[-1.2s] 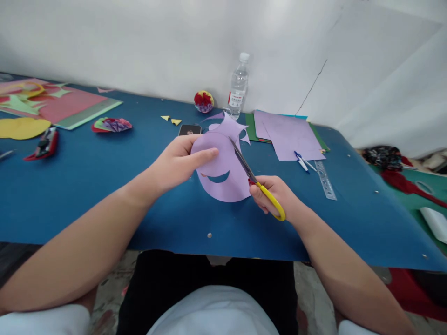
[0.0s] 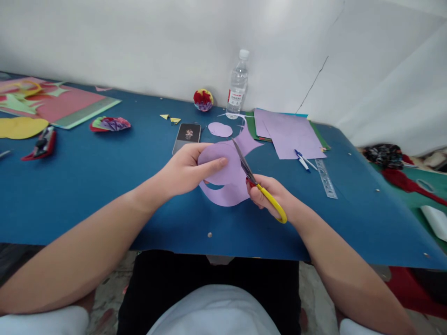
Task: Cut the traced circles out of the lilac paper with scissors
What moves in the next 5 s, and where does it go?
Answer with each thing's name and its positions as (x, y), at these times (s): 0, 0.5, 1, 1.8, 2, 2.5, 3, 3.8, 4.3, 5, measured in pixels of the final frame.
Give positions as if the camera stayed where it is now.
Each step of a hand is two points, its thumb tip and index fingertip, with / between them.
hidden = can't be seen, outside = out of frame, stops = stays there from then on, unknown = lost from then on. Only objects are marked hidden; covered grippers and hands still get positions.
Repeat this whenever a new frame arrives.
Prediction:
lilac paper sheet with cut-out holes: (233, 181) (233, 182) (234, 181) (234, 181) (234, 181) (233, 181) (233, 182) (230, 185) (229, 189) (228, 190)
lilac paper circle: (218, 162) (219, 165) (219, 163) (217, 161) (218, 161) (218, 162) (219, 162) (220, 167) (220, 169) (220, 172)
left hand: (232, 161)/(229, 164) (234, 164)/(234, 162) (233, 161)/(230, 164) (231, 158)/(229, 160) (230, 158)/(230, 159) (231, 158)/(229, 162) (233, 161)/(232, 162) (233, 167)/(229, 170) (233, 170)/(228, 174) (234, 174)/(224, 179)
right hand: (247, 190)/(251, 196) (247, 189)/(250, 195) (246, 187)/(253, 196) (244, 187)/(255, 195) (244, 187)/(255, 196) (244, 186)/(255, 195) (244, 187)/(256, 195) (238, 191)/(253, 194) (235, 193)/(254, 195) (235, 196)/(254, 194)

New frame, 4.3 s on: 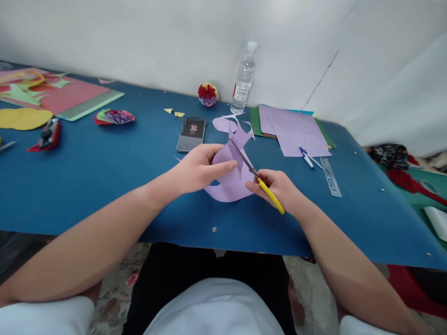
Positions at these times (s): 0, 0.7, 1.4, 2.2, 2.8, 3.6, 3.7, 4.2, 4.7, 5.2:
lilac paper circle: (226, 164) (226, 166) (226, 168) (228, 171) (233, 172) (233, 151) (232, 150) (227, 141) (228, 148) (228, 152)
left hand: (240, 165)/(234, 169) (241, 168)/(230, 173) (240, 173)/(228, 179) (239, 182)/(230, 188) (237, 184)/(222, 188) (233, 168)/(227, 176) (231, 167)/(225, 172) (228, 152)/(220, 158) (228, 158)/(217, 164) (227, 161)/(216, 167)
right hand: (241, 188)/(258, 190) (239, 191)/(258, 190) (240, 190)/(257, 190) (238, 188)/(262, 188) (238, 189)/(263, 189) (244, 178)/(261, 183) (245, 178)/(261, 183) (243, 181)/(257, 184) (247, 181)/(259, 184) (248, 182)/(258, 184)

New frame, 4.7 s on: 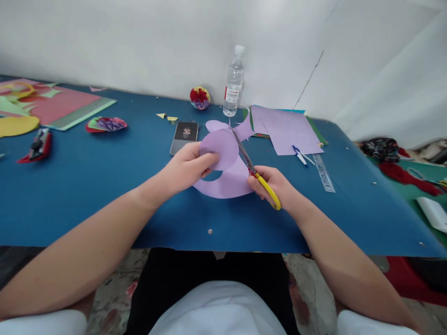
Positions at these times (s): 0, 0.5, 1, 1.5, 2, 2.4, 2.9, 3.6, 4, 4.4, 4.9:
yellow and red handled scissors: (255, 173) (255, 175) (255, 174) (254, 176) (254, 176) (254, 176) (254, 176) (254, 179) (251, 180) (250, 181) (250, 183)
lilac paper sheet with cut-out holes: (232, 181) (233, 183) (233, 187) (232, 188) (232, 187) (232, 189) (232, 189) (233, 188) (231, 191) stops
lilac paper circle: (219, 150) (220, 154) (222, 159) (221, 159) (220, 158) (220, 160) (221, 159) (220, 158) (219, 166) (221, 169) (222, 173)
left hand: (220, 160)/(209, 167) (219, 163)/(208, 169) (228, 172)/(221, 172) (233, 158)/(223, 166) (232, 159)/(225, 161) (232, 163)/(225, 166) (233, 168)/(227, 168) (230, 166)/(222, 169) (231, 175)/(217, 180) (232, 178)/(215, 183) (232, 180)/(212, 186)
right hand: (239, 181)/(252, 184) (240, 183)/(251, 184) (240, 183)/(251, 184) (238, 186)/(252, 186) (238, 188)/(252, 185) (238, 189)/(252, 186) (237, 188)/(252, 184) (237, 189)/(254, 185) (234, 191)/(252, 187) stops

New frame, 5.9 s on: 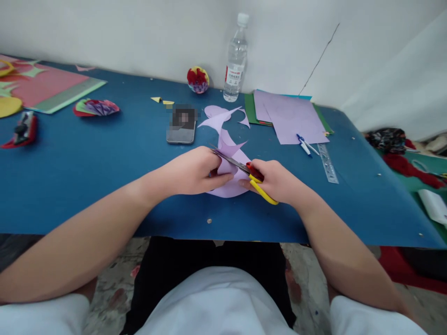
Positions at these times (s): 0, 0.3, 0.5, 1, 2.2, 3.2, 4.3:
yellow and red handled scissors: (250, 174) (251, 173) (254, 168) (257, 165) stops
lilac paper sheet with cut-out holes: (230, 185) (231, 183) (232, 182) (234, 180) stops
lilac paper circle: (226, 168) (223, 161) (223, 152) (226, 145) (216, 141) stops
left hand: (231, 176)/(204, 180) (230, 174)/(213, 179) (230, 170)/(211, 175) (225, 166)/(212, 171) (224, 139)/(226, 137) stops
right hand: (236, 185)/(256, 179) (235, 183)/(255, 179) (238, 181)/(252, 178) (240, 175)/(252, 175) stops

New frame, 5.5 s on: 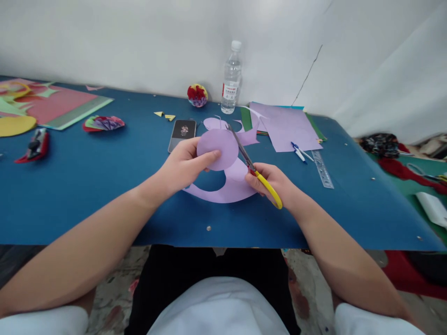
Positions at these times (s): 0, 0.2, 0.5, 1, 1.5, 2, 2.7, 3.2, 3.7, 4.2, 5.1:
lilac paper circle: (217, 150) (219, 153) (218, 153) (216, 151) (215, 149) (214, 148) (213, 146) (211, 144) (209, 142) (206, 140) (209, 116)
left hand: (225, 153)/(221, 156) (228, 157)/(223, 160) (228, 157)/(223, 159) (223, 153)/(222, 154) (221, 151)/(221, 153) (218, 152)/(217, 153) (215, 149)/(215, 151) (213, 147)/(211, 151) (211, 143)/(209, 148) (211, 141)/(210, 145) (208, 122)/(203, 119)
right hand: (239, 176)/(249, 181) (241, 175)/(249, 182) (241, 175)/(248, 182) (241, 178)/(250, 184) (240, 178)/(250, 183) (239, 178)/(251, 184) (238, 181)/(254, 187) (238, 181)/(254, 187) (238, 181)/(256, 187) (239, 170)/(259, 182) (237, 170)/(253, 178)

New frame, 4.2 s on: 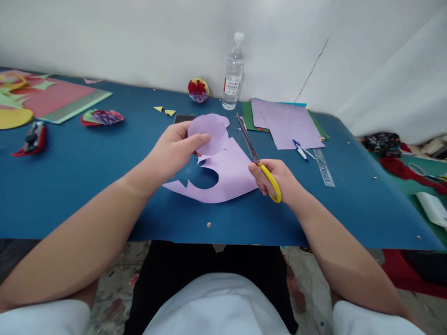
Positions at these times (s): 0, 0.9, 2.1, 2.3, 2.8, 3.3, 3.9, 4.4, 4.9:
yellow and red handled scissors: (259, 164) (256, 161) (257, 165) (263, 162) (285, 147) (299, 141) (295, 145) (294, 144) (250, 177)
lilac paper sheet with cut-out holes: (229, 175) (229, 175) (228, 165) (229, 153) (243, 119) (235, 146) (232, 153) (219, 130) (189, 85)
lilac paper circle: (207, 135) (210, 112) (214, 117) (214, 117) hidden hidden hidden hidden hidden
left hand: (212, 137)/(211, 140) (209, 117)/(204, 115) (212, 156)/(209, 141) (211, 141)/(201, 124) (221, 153)/(208, 131) unknown
right hand: (241, 167)/(260, 179) (238, 166)/(254, 175) (239, 170)/(255, 179) (246, 159)/(257, 172) (264, 145)/(265, 153) (272, 153)/(282, 153) (265, 154)/(279, 156) (270, 144)/(281, 156) (234, 184)/(247, 187)

